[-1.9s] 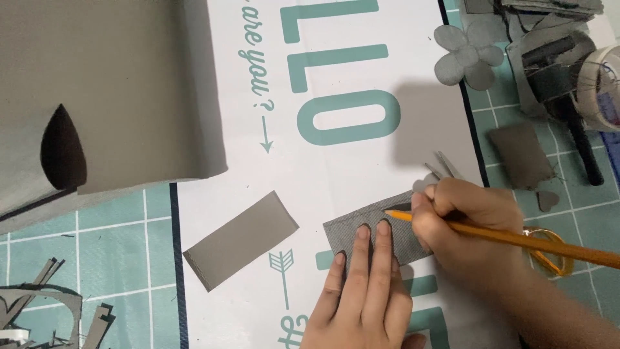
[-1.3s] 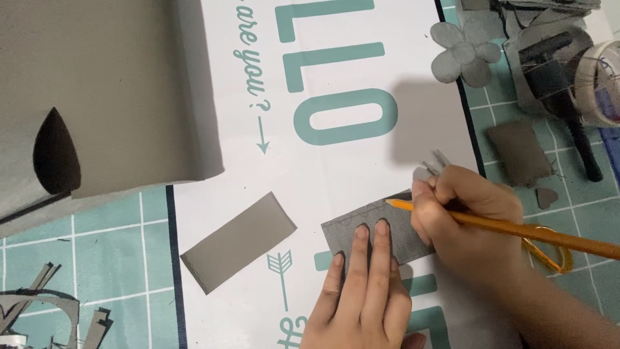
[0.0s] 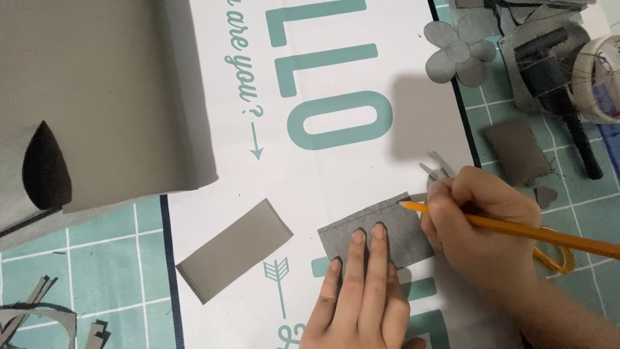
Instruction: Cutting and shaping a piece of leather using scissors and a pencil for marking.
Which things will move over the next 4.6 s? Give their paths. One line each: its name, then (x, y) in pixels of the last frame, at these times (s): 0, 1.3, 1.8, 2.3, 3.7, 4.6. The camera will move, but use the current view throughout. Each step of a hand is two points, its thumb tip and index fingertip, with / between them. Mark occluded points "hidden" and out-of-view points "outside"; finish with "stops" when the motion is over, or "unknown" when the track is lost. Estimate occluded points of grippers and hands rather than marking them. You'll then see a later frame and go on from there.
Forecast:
orange pencil: (513, 229) (517, 227) (523, 225) (538, 217) (618, 268) (618, 268)
orange-handled scissors: (442, 172) (442, 172) (442, 172) (442, 172) (514, 232) outside
gray leather rectangle with pencil marks: (376, 236) (376, 235) (377, 235) (381, 236) (417, 253) (375, 271)
left hand: (417, 304)/(388, 289) (407, 285)/(388, 290) (412, 285)/(387, 297) (402, 266)/(395, 286) (392, 275)/(373, 275) (409, 347)/(383, 263)
right hand: (431, 183)/(461, 226) (444, 181)/(479, 222) (446, 179)/(480, 221) (477, 168)/(508, 211) (537, 290)/(566, 274) (439, 295)/(488, 288)

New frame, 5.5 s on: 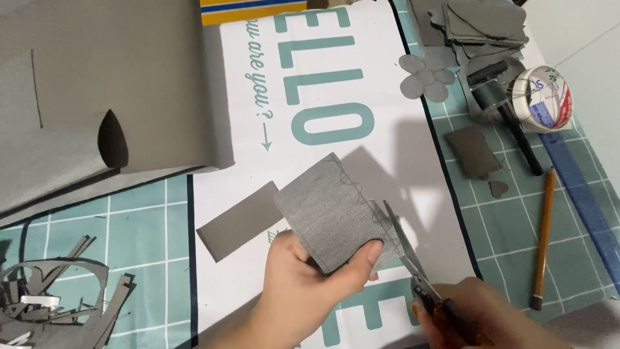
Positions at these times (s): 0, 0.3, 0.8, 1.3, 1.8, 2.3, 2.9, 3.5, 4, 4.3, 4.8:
orange-handled scissors: (417, 271) (416, 272) (414, 269) (415, 269) (413, 275) (410, 265) (401, 264) (403, 253) (397, 254) (393, 251) (391, 247)
gray leather rectangle with pencil marks: (337, 215) (338, 215) (343, 212) (355, 210) (352, 211) (351, 199) (348, 195) (334, 203) (345, 224) (342, 225) (336, 218)
left hand: (375, 250)/(359, 281) (377, 250)/(362, 280) (377, 247)/(361, 260) (365, 236)/(351, 246) (353, 225)/(334, 250) (377, 251)/(365, 225) (382, 247)/(377, 248) (344, 221)/(364, 221) (365, 234)/(363, 213) (363, 235)/(358, 207) (350, 228)/(330, 254)
right hand: (408, 320)/(432, 335) (412, 330)/(438, 340) (446, 332)/(457, 343) (452, 336)/(465, 344) (440, 334)/(446, 342) (431, 320)/(444, 333) (422, 321)/(420, 334) (415, 311)/(417, 326) (390, 293)/(393, 300) (381, 289)/(389, 300) (399, 295)/(394, 294)

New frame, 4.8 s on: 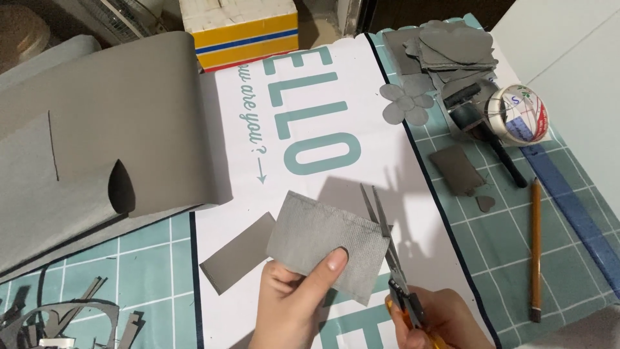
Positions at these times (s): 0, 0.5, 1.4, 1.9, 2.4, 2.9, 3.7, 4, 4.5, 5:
orange-handled scissors: (394, 266) (402, 271) (395, 296) (393, 312) (394, 320) (397, 296) (394, 297) (395, 292) (391, 286) (393, 285)
gray leather rectangle with pencil marks: (328, 246) (328, 238) (337, 228) (341, 237) (345, 243) (359, 222) (366, 224) (368, 221) (354, 226) (347, 217)
left hand: (341, 255)/(325, 281) (337, 252)/(325, 281) (327, 239)/(336, 242) (328, 238)/(333, 250) (329, 240)/(335, 249) (333, 246)/(322, 249) (341, 257)/(321, 262) (352, 264)/(327, 264) (353, 266)/(308, 270) (351, 263)/(324, 267)
right hand: (407, 314)/(402, 314) (408, 319)/(410, 337) outside outside outside outside outside outside outside/(389, 348) (412, 340)/outside

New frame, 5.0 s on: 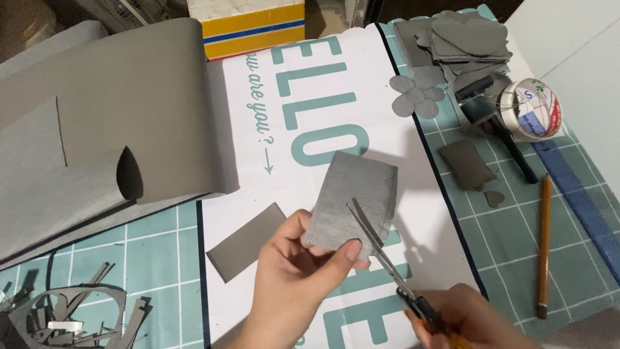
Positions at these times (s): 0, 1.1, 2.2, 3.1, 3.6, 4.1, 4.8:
gray leather rectangle with pencil marks: (353, 206) (342, 207) (326, 241) (326, 250) (334, 264) (335, 269) (328, 252)
left hand: (356, 251)/(329, 255) (361, 250)/(366, 245) (351, 247)/(344, 260) (354, 252)/(348, 243) (356, 256)/(352, 249) (357, 257)/(355, 257) (349, 250)/(347, 240)
right hand: (414, 330)/(422, 344) (408, 331)/(399, 336) (434, 334)/(437, 343) (413, 325)/(400, 320) (395, 307)/(404, 312) (387, 316)/(395, 324) (399, 318)/(398, 317)

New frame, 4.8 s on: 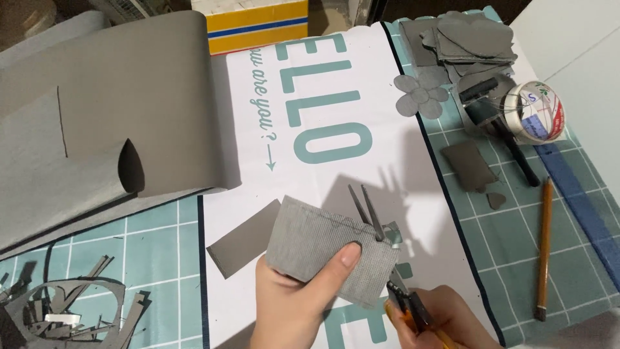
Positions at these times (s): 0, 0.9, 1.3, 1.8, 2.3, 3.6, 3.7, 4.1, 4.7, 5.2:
orange-handled scissors: (391, 268) (404, 277) (404, 269) (403, 270) (407, 271) (407, 276) (411, 271) (408, 273) (405, 279) (404, 280)
gray leather rectangle with pencil marks: (331, 250) (341, 227) (338, 233) (341, 234) (345, 229) (352, 217) (355, 213) (364, 211) (370, 215) (368, 216)
left hand: (352, 248)/(350, 238) (359, 250)/(356, 232) (361, 254)/(357, 234) (363, 255)/(359, 240) (362, 253)/(358, 235) (353, 243)/(345, 230) (353, 245)/(347, 223) (344, 240)/(333, 211) (338, 235)/(326, 210) (354, 246)/(328, 231)
right hand: (399, 318)/(397, 316) (432, 333)/outside (445, 330)/outside (445, 329)/outside (444, 330)/outside (446, 327)/outside (449, 321)/(445, 347) (449, 319)/(439, 347) (434, 329)/outside (423, 332)/(449, 345)

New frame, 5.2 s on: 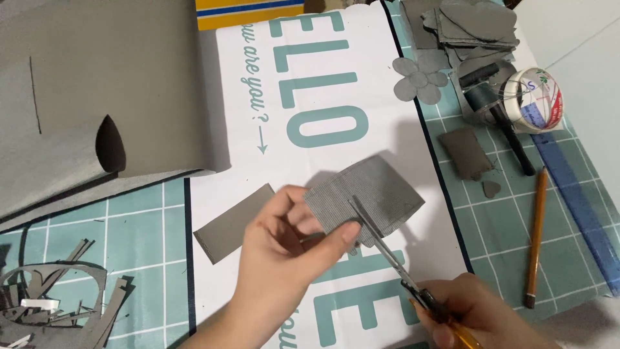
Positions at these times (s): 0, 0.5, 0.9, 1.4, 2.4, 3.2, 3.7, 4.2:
orange-handled scissors: (397, 268) (394, 266) (392, 262) (401, 256) (410, 259) (406, 256) (401, 254) (393, 249)
gray leather rectangle with pencil marks: (365, 201) (367, 199) (359, 198) (365, 193) (358, 219) (367, 250) (371, 254) (376, 254)
left hand: (349, 232)/(323, 215) (361, 244)/(358, 220) (362, 237)/(361, 227) (342, 221)/(329, 235) (346, 227)/(302, 254) (357, 241)/(332, 265) (360, 249)/(344, 266) (366, 254)/(362, 257)
right hand: (415, 319)/(440, 332) (400, 326)/(427, 337) (402, 313)/(424, 329) (439, 315)/(433, 341) (448, 312)/(430, 330) (435, 317)/(436, 325) unknown

